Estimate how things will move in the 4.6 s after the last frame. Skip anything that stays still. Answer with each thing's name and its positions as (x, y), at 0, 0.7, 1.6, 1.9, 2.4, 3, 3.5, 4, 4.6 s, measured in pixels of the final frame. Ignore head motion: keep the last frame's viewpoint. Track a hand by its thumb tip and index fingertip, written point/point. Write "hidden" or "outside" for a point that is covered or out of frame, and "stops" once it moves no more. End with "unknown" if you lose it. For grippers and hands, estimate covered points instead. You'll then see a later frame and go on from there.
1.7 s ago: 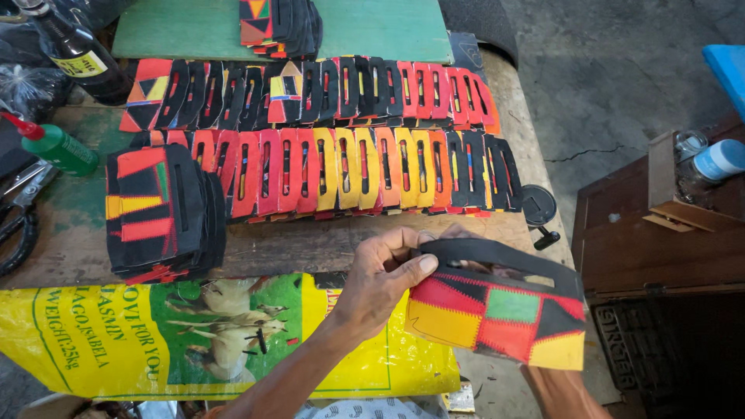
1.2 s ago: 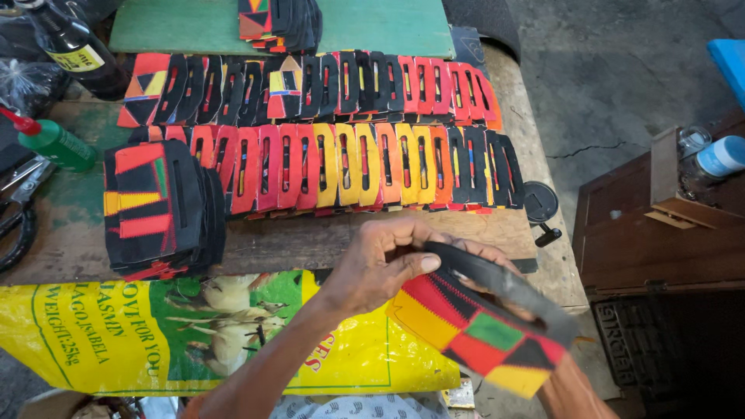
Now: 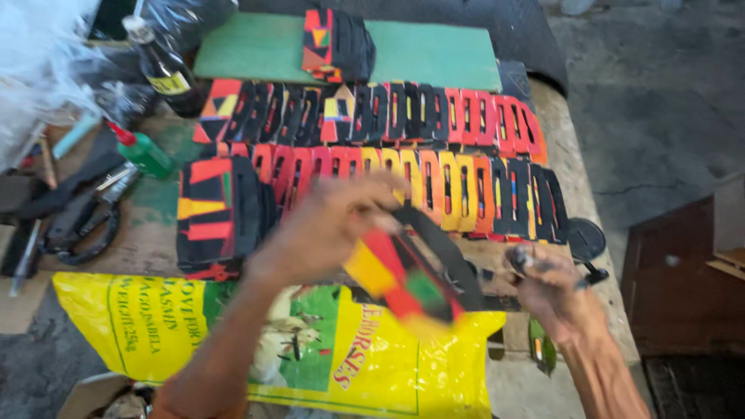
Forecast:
patchwork leather panel with yellow corners and green square: (410, 270) hidden (339, 98) (338, 99) (329, 113) stops
patchwork leather panel with red stripes, yellow wedge and green strip: (218, 207) (218, 207) (218, 207) (218, 207) (218, 207) (213, 207) (217, 207) (281, 225) (434, 294)
left hand: (390, 225)/(394, 209) (339, 91)/(350, 78) (336, 153)/(340, 142) (340, 140)/(347, 133) (297, 97)/(300, 86) (213, 200)/(205, 151) (217, 199)/(193, 158) (266, 205)/(257, 187) (426, 305)/(428, 262)
right hand: (536, 278)/(531, 268) (511, 281)/(504, 277) (502, 283)/(497, 279) (494, 287)/(492, 282) (499, 278)/(496, 273) (457, 271)/(447, 263) (460, 262)/(450, 252) (459, 268)/(457, 268) (479, 273)/(464, 258)

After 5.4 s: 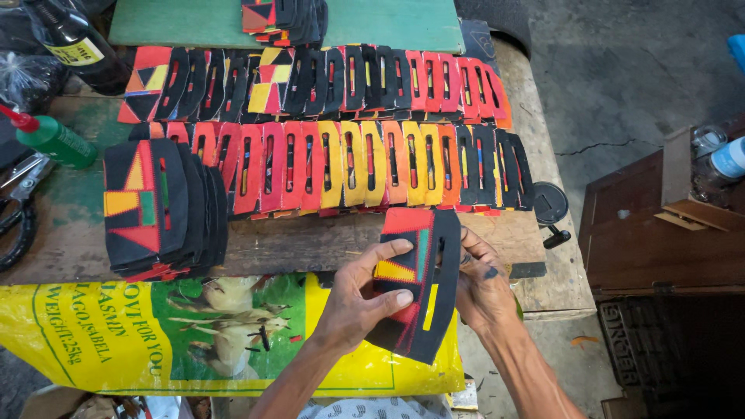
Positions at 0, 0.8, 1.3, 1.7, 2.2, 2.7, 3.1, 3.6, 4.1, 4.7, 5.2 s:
patchwork leather panel with red stripes, yellow wedge and green strip: (416, 283) (416, 283) (416, 283) (416, 277) (417, 260) (432, 260) (431, 237) (443, 230) (447, 226) (485, 217) (489, 217)
left hand: (410, 298)/(410, 251) (413, 299)/(414, 250) (413, 298)/(415, 249) (413, 295)/(414, 245) (414, 278)/(410, 232) (427, 293)/(429, 241) (426, 271)/(417, 230) (435, 291)/(430, 223) (434, 292)/(430, 222) (441, 287)/(437, 238) (445, 288)/(443, 229)
right hand: (453, 247)/(443, 233) (459, 256)/(440, 232) (461, 259)/(449, 241) (460, 265)/(442, 243) (451, 275)/(438, 256) (475, 252)/(462, 224) (459, 272)/(445, 258) (477, 264)/(464, 236) (471, 294)/(453, 266) (478, 293)/(466, 254) (482, 287)/(472, 252)

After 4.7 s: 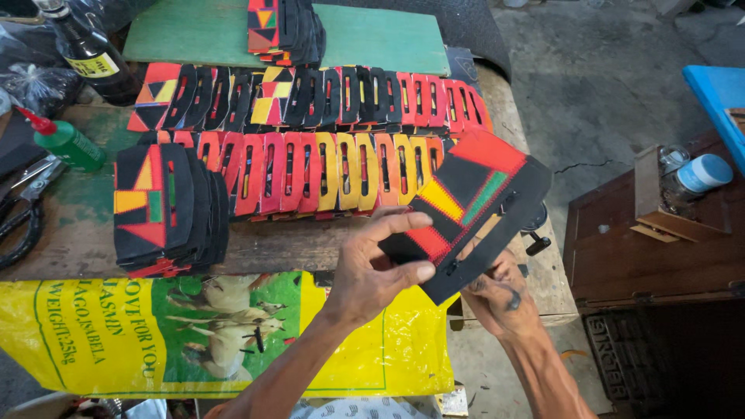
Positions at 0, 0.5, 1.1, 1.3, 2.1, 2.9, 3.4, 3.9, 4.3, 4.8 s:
patchwork leather panel with red stripes, yellow wedge and green strip: (468, 213) (471, 212) (502, 232) (504, 241) (511, 249) (482, 292) (477, 290) (462, 292) (459, 298) (409, 236)
left hand: (430, 272)/(426, 229) (434, 270)/(431, 219) (427, 270)/(429, 215) (435, 270)/(440, 211) (437, 266)/(452, 208) (431, 248)/(434, 224) (421, 258)/(431, 232) (416, 280)/(430, 237) (417, 288)/(433, 231) (361, 241)/(367, 182)
right hand: (463, 281)/(452, 248) (467, 275)/(458, 246) (456, 262)/(462, 245) (478, 246)/(459, 226) (480, 241)/(460, 222) (464, 263)/(454, 235) (455, 266)/(448, 243) (448, 282)/(441, 262) (443, 283)/(437, 264) (436, 249)/(434, 232)

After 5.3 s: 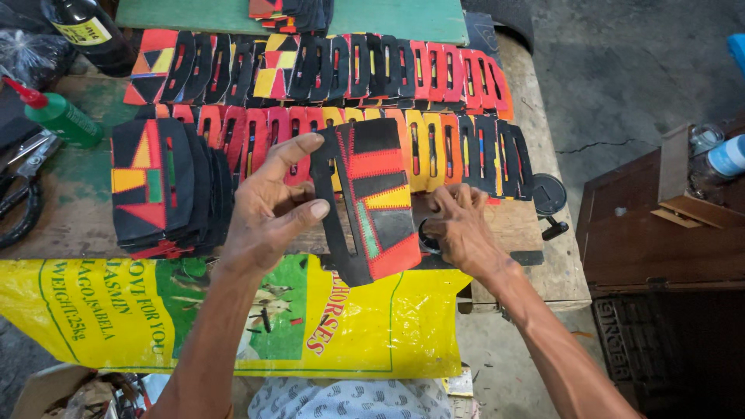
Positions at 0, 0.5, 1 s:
patchwork leather panel with red stripes, yellow wedge and green strip: (367, 201) (457, 271) (465, 277)
left hand: (328, 207)/(318, 141) (412, 260)/(421, 197) (426, 265)/(435, 206)
right hand: (437, 238)/(427, 235) (449, 265)/(443, 256) (452, 248)/(445, 241)

